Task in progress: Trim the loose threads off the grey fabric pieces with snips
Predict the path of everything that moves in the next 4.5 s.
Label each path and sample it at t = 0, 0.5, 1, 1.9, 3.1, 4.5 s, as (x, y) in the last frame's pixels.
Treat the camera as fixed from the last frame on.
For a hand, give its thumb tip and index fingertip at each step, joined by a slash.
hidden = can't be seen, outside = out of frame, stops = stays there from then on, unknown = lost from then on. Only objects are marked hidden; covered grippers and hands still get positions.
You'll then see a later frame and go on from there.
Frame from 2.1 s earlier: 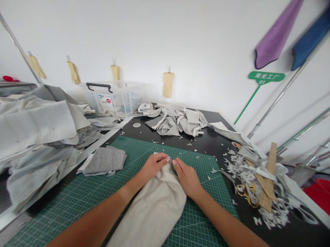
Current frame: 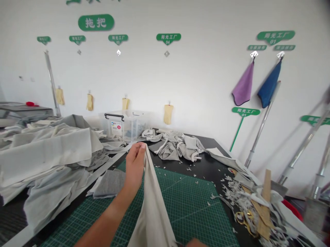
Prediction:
blue thread snips: (203, 200) (225, 209) (228, 204) (211, 201) stops
long pale grey fabric piece: (154, 216) (151, 203) (153, 220) (156, 214) stops
left hand: (145, 147)/(147, 147) (100, 143)/(101, 143) unknown

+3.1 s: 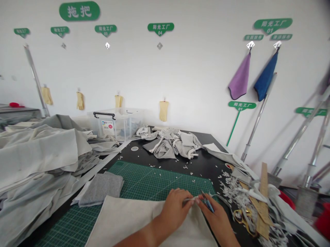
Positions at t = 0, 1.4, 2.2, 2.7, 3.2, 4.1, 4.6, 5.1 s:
long pale grey fabric piece: (150, 223) (149, 224) (149, 223) (149, 221) (149, 221) (151, 234) (152, 242) (151, 243)

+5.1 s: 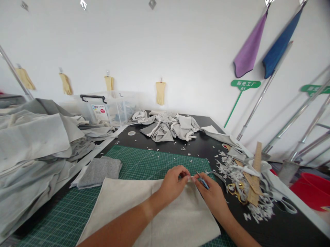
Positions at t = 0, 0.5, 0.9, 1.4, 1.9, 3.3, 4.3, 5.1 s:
blue thread snips: (202, 181) (203, 181) (203, 182) (200, 180) (192, 174) stops
left hand: (189, 177)/(191, 177) (190, 177)/(192, 178) (189, 176)/(190, 177) (189, 173)/(190, 174) (189, 173)/(190, 174) (188, 170)/(189, 173) (189, 172)/(190, 174) (189, 173)/(190, 175)
right hand: (195, 178)/(195, 181) (196, 178)/(196, 182) (195, 178)/(195, 181) (195, 179)/(195, 183) (196, 179)/(197, 187) stops

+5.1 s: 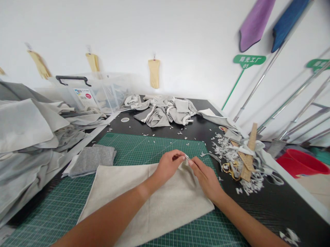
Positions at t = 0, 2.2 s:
blue thread snips: (189, 159) (215, 148)
right hand: (192, 163)/(194, 171) (206, 150)/(207, 154)

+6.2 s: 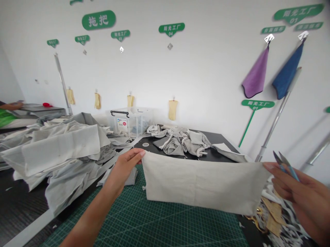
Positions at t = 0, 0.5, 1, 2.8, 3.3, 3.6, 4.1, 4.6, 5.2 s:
blue thread snips: (286, 167) (268, 173) (248, 180) (204, 195) (203, 195) (204, 195) (203, 195) (204, 196) (194, 196)
long pale grey fabric piece: (196, 183) (186, 173) (192, 213) (62, 137) (51, 143) stops
heather grey fabric piece: (128, 177) (128, 177) (128, 177) (128, 177) (128, 177) (128, 177) (120, 175) (128, 185) (170, 207)
left hand: (145, 153)/(147, 152) (132, 144)/(133, 143) (179, 184)/(180, 187) (62, 137)/(61, 139) (88, 158)/(86, 152) (83, 158)/(83, 152) (133, 181)/(134, 169) (137, 180)/(144, 176) (173, 178)/(174, 179)

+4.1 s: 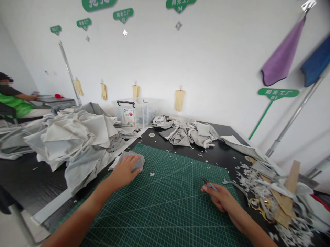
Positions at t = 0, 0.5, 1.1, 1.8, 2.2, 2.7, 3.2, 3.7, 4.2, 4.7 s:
blue thread snips: (210, 185) (210, 185) (201, 185) (204, 185) (201, 187) (209, 185) (217, 177) (214, 186) (208, 193) (253, 182)
heather grey fabric piece: (129, 162) (139, 168) (180, 192) (188, 200) (189, 205) (187, 189) (192, 196) (198, 207) (192, 197) (185, 194)
left hand: (140, 168)/(142, 157) (145, 167)/(151, 164) (180, 168)/(181, 168) (198, 200)/(194, 197) (191, 190)/(193, 193) (199, 203)/(198, 190) (194, 189)/(194, 197) (193, 178)/(202, 180) (187, 166)/(193, 166) (160, 156)/(159, 160)
right hand: (204, 185)/(203, 192) (204, 185)/(203, 192) (198, 185)/(195, 188) (197, 184)/(202, 196) (196, 188)/(196, 194) (198, 184)/(206, 195) (208, 179)/(225, 195) (200, 184)/(204, 193) (198, 190)/(202, 200) (235, 181)/(239, 192)

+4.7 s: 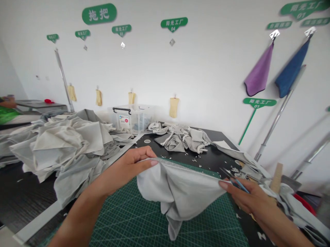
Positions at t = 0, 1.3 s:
blue thread snips: (237, 183) (178, 166)
left hand: (156, 161)/(155, 165) (164, 167)/(164, 165)
right hand: (222, 182)/(227, 192) (176, 166)/(174, 166)

